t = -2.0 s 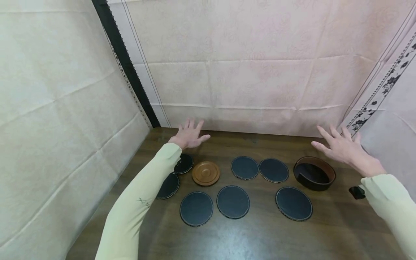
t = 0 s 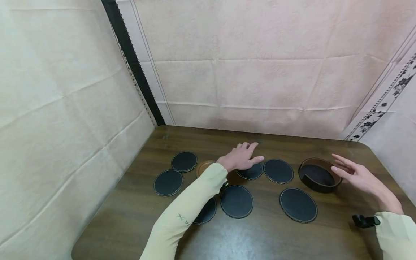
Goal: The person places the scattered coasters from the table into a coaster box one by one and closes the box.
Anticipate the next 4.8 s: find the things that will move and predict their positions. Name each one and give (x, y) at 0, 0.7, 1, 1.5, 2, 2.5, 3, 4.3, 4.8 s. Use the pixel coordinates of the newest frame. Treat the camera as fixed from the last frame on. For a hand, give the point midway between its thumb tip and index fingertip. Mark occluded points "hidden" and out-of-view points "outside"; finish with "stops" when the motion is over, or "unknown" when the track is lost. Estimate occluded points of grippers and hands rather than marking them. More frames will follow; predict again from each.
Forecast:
black round coaster: (298, 205) (298, 205) (298, 205) (298, 205) (298, 205) (300, 206) (305, 208) (307, 175) (306, 163)
left hand: (259, 150) (290, 179) (296, 188) (294, 198) (293, 199) (292, 200) (298, 196) (297, 162) (294, 153)
right hand: (332, 162) (334, 171) stops

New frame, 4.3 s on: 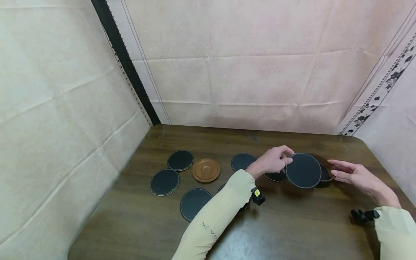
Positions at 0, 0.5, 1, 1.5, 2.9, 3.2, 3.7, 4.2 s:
black round coaster: (303, 170) (301, 159) (308, 160) (308, 162) (315, 170) stops
left hand: (292, 158) (289, 150) (296, 151) (297, 155) (299, 163) (296, 159) (285, 157) (278, 165)

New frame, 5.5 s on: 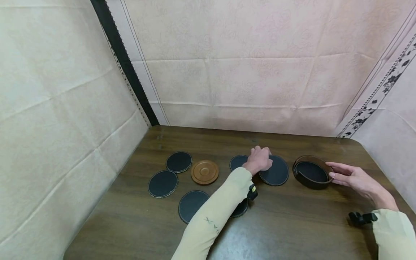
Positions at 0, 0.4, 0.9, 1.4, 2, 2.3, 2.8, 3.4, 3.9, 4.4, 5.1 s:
black round coaster: (274, 170) (277, 171) (284, 170) (294, 163) (306, 162) (312, 165) (315, 167) (315, 168) stops
left hand: (270, 158) (273, 158) (276, 159) (281, 156) (292, 157) (299, 160) (303, 162) (304, 163) (299, 167) (297, 168) (295, 165)

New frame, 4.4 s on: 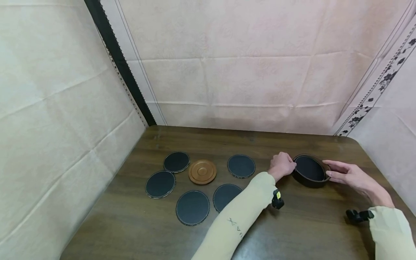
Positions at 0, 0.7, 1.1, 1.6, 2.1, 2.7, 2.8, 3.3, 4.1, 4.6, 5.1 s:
black round coaster: (241, 166) (241, 166) (241, 166) (241, 166) (241, 166) (241, 166) (241, 166) (245, 166) (245, 164) (248, 163) (260, 158)
left hand: (294, 166) (292, 164) (281, 161) (266, 165) (255, 174) (247, 170) (246, 169) (244, 164) (241, 155) (247, 152) (254, 148)

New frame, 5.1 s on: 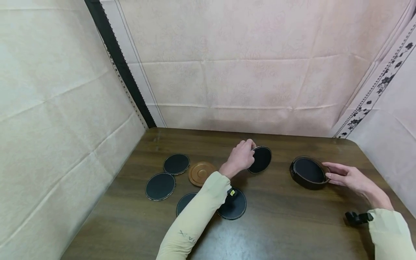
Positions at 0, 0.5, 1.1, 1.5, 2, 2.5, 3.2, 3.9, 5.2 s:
black round coaster: (259, 160) (272, 151) (282, 154) (291, 155) (301, 160) (305, 163) (310, 168) stops
left hand: (253, 150) (260, 144) (269, 148) (277, 150) (287, 155) (293, 158) (298, 164) (291, 166) (266, 178)

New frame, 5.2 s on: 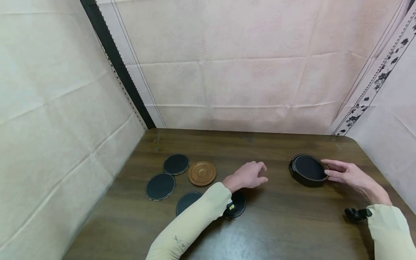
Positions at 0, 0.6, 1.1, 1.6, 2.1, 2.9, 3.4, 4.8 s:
black round coaster: (234, 205) (234, 205) (234, 205) (225, 200) (224, 203) (227, 202) (236, 197) (285, 166)
left hand: (266, 176) (255, 195) (248, 201) (241, 201) (236, 200) (240, 198) (248, 189) (276, 159)

